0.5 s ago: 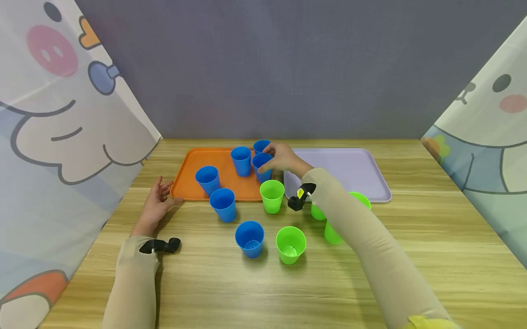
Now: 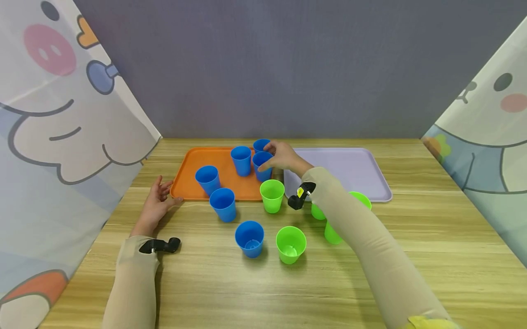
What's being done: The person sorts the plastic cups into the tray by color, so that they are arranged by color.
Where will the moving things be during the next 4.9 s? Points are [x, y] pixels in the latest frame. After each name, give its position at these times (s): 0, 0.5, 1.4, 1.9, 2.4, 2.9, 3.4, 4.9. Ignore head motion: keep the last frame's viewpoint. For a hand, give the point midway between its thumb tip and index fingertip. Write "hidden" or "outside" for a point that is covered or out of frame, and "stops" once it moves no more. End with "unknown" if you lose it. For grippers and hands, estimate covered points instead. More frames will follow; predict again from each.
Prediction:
blue plastic cup: [223, 205] [223, 205] [223, 205] [223, 205] [223, 205] [223, 205] [223, 204] [226, 188]
right hand: [259, 160] [260, 158] [265, 157] [254, 168] [238, 185] [223, 198] [221, 200] [224, 186]

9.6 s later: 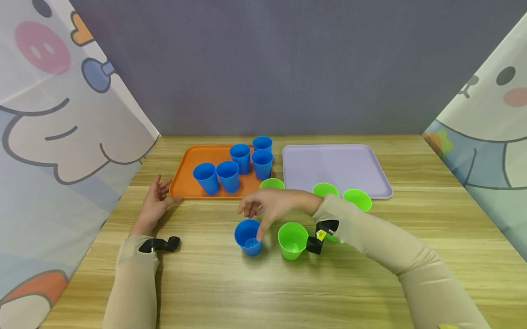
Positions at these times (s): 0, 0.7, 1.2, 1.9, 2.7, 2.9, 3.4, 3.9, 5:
blue plastic cup: [249, 237] [248, 237] [246, 234] [241, 214] [243, 188] [244, 185] [248, 180] stops
right hand: [245, 229] [246, 241] [244, 236] [239, 214] [241, 188] [242, 184] [245, 181] [245, 179] [248, 176]

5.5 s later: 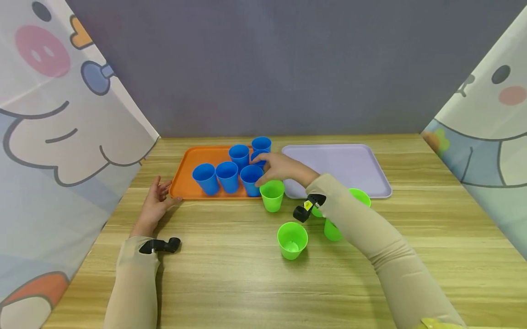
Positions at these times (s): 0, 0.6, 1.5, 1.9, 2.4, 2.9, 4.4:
green plastic cup: [273, 196] [273, 196] [273, 196] [273, 196] [273, 196] [273, 196] [286, 194]
left hand: [162, 187] [159, 183] [157, 161] [183, 161] [230, 183] [252, 195] [283, 191]
right hand: [251, 175] [267, 167] [347, 147] [380, 165] [391, 181] [392, 185] [391, 186]

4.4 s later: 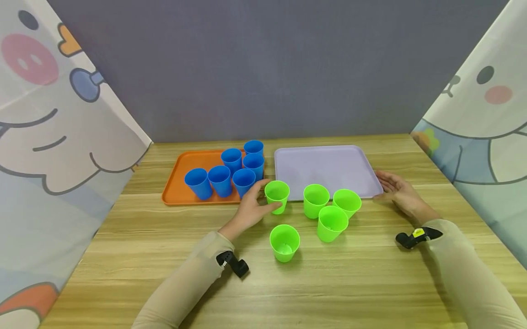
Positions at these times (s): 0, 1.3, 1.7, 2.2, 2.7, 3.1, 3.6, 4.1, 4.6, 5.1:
green plastic cup: [278, 196] [282, 176] [283, 166] [285, 154] [290, 146] [292, 143] [289, 144] [294, 150] stops
left hand: [275, 193] [281, 172] [282, 159] [284, 147] [289, 138] [291, 136] [289, 137] [294, 144] stops

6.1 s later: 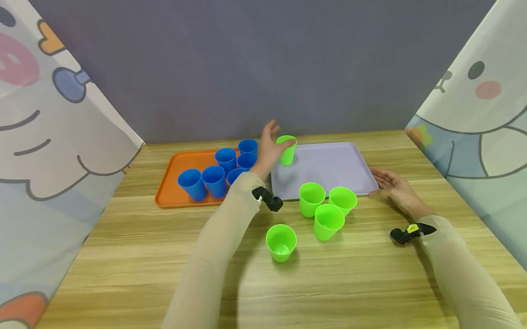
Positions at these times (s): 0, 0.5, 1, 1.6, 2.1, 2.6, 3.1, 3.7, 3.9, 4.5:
green plastic cup: [281, 242] [281, 242] [281, 242] [281, 242] [281, 242] [281, 242] [281, 242] [284, 221] [285, 212] [288, 187]
left hand: [284, 127] [289, 136] [289, 167] [286, 215] [283, 242] [282, 246] [282, 246] [286, 223] [288, 213] [290, 184]

